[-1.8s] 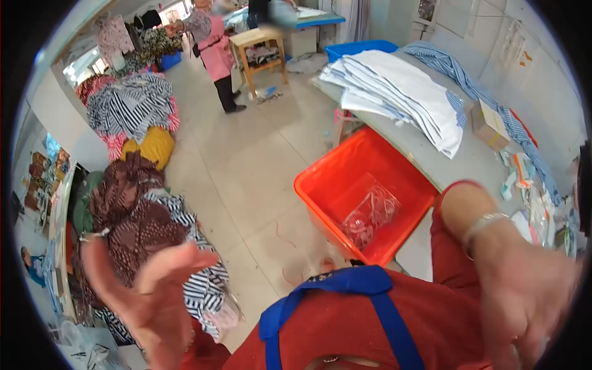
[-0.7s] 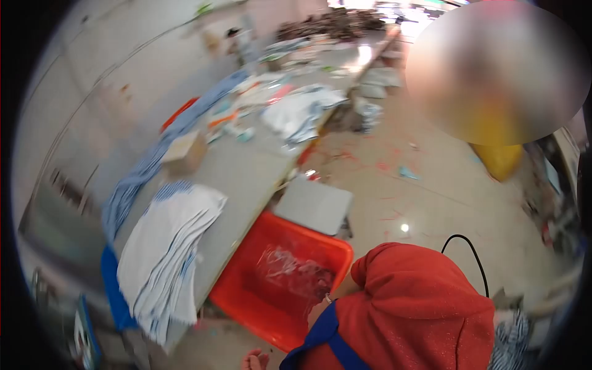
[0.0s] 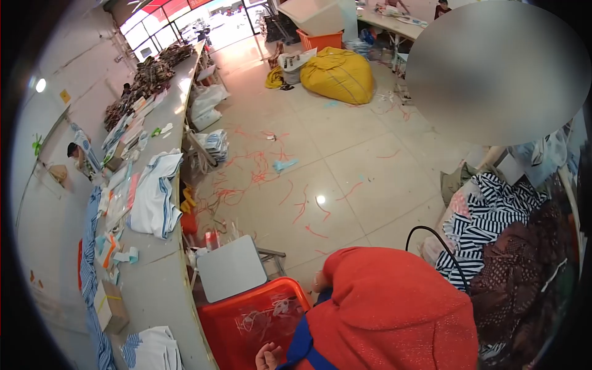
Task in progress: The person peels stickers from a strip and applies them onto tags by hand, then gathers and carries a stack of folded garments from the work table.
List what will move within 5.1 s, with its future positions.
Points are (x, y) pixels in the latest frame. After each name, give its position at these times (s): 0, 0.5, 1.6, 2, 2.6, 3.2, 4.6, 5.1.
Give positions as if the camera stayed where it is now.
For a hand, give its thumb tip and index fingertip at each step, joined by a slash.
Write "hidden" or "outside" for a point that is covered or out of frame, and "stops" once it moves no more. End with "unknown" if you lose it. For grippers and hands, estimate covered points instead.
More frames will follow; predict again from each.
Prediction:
stack of white garments with blue striped trim: (153, 353) (153, 353) (153, 353) (153, 353) (153, 353) outside outside outside
left hand: (270, 351)/(266, 344) outside/(274, 364) outside outside outside outside unknown
right hand: (322, 291)/(322, 290) (307, 313)/(309, 312) outside outside (151, 362)/(148, 341) (149, 361)/(148, 347) (161, 345)/(174, 342) outside

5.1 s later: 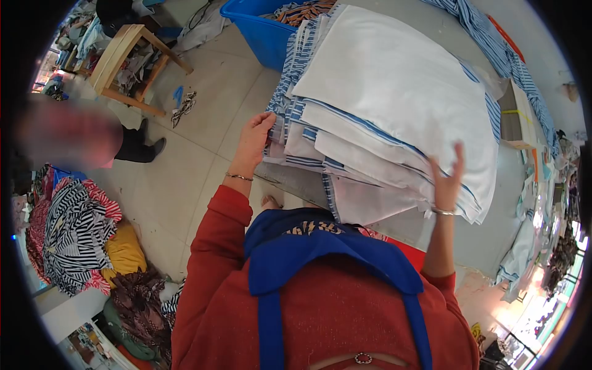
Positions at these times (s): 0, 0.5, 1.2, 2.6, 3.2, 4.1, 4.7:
stack of white garments with blue striped trim: (388, 111) (391, 113) (388, 109) (402, 105) (412, 95) stops
left hand: (274, 116)/(275, 115) (273, 124)/(276, 117) (287, 120)/(288, 112) (320, 115)/(321, 103) (338, 116)/(342, 103) (355, 200)/(355, 199) (353, 198)/(352, 199)
right hand: (431, 159)/(459, 145) (327, 137)/(327, 106) (300, 158)/(320, 108) (317, 135)/(337, 87) (339, 110)/(350, 85) (342, 112)/(348, 86) (341, 111)/(345, 88)

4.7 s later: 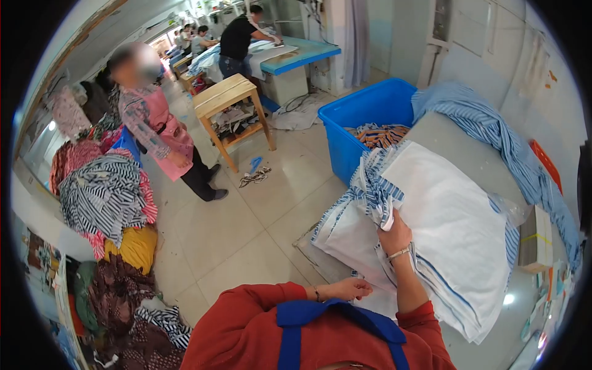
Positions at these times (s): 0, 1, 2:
stack of white garments with blue striped trim: (444, 222) (458, 240) (452, 270)
left hand: (370, 293)/(370, 294) (388, 275)/(392, 276) (398, 240)/(404, 247)
right hand: (383, 224)/(391, 209) (453, 206)/(457, 200) (435, 335)/(427, 328)

